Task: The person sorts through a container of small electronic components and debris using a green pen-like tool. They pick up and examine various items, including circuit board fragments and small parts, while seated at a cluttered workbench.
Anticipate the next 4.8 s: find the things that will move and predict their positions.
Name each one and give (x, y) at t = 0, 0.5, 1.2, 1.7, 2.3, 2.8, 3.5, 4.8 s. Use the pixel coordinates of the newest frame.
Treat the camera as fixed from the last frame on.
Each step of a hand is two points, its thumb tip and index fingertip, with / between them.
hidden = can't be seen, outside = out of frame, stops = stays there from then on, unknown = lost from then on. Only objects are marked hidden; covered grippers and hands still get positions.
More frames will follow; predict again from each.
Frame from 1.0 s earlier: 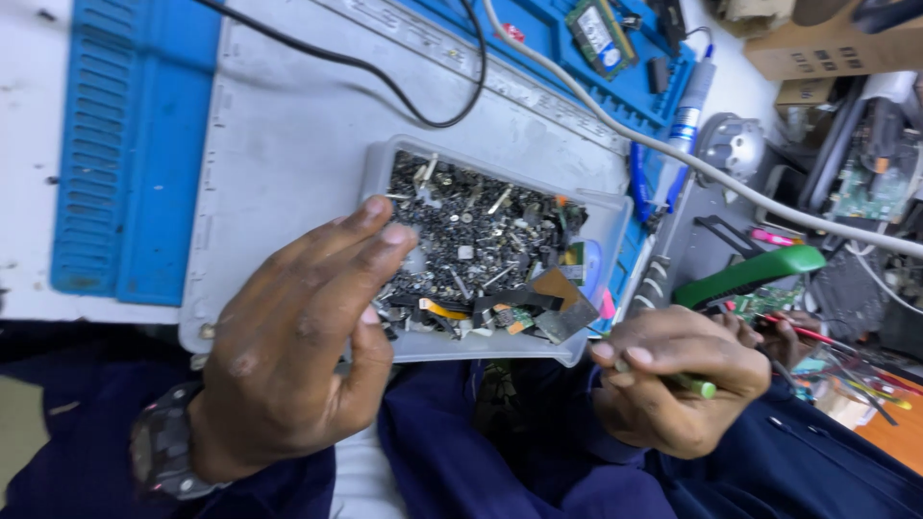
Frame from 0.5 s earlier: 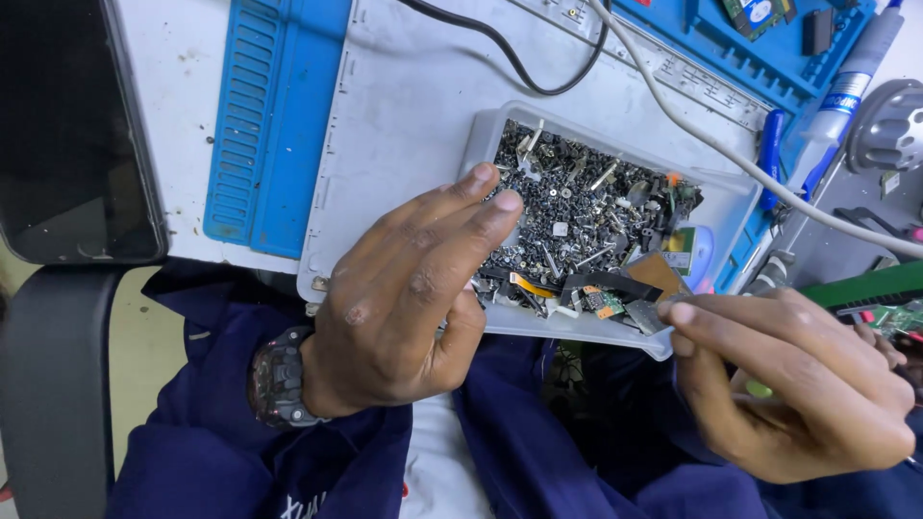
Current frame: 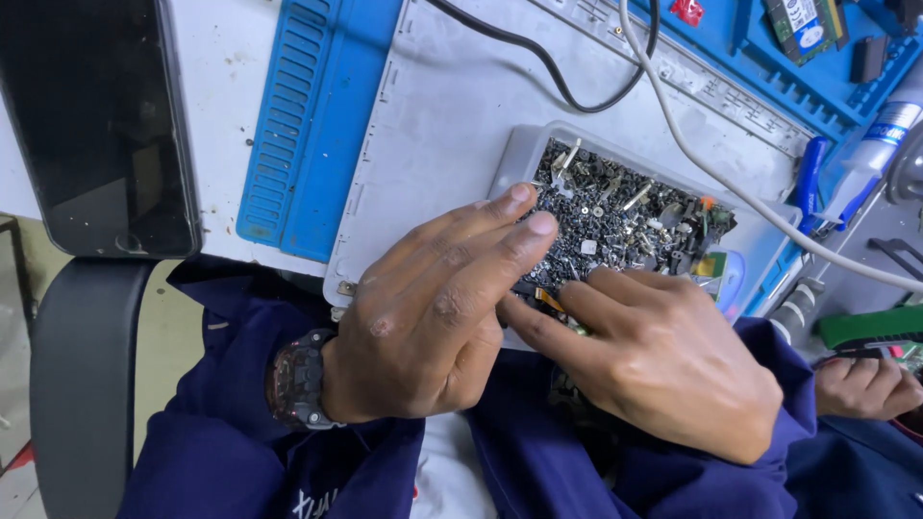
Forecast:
green pen-like tool: (671, 366) (586, 320) (642, 306) (626, 314) (584, 314) (596, 311) hidden hidden
left hand: (477, 283)/(534, 234) (488, 279)/(544, 234) (490, 280)/(545, 233) (490, 276)/(544, 228) (491, 274)/(544, 224) (482, 265)/(546, 222) (474, 269)/(538, 231) (461, 257)/(518, 215)
right hand: (549, 341)/(514, 297) (550, 313)/(517, 277) (630, 284)/(598, 282) (584, 301)/(568, 281) (558, 301)/(535, 279) (575, 282)/(529, 261) (610, 258)/(562, 241) (591, 241)/(544, 218)

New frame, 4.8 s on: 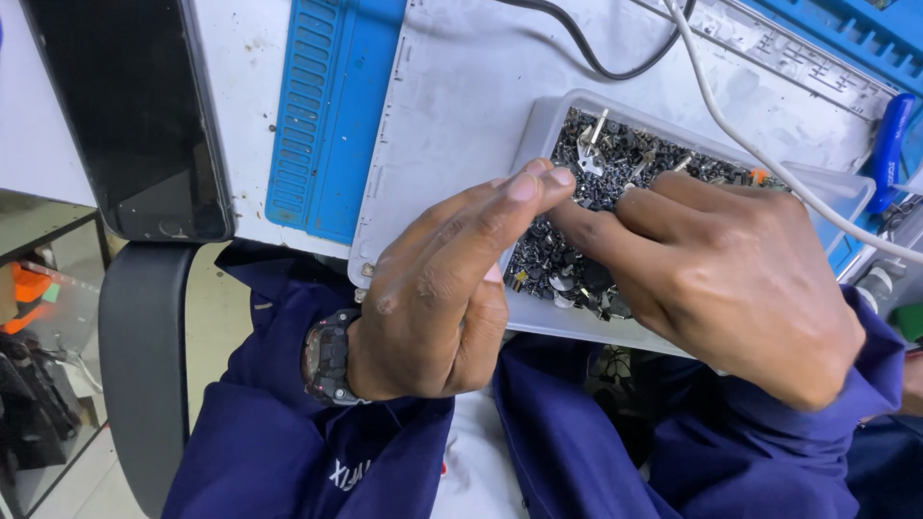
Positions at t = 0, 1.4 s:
right hand: (617, 223)/(566, 199) (626, 229)/(580, 219)

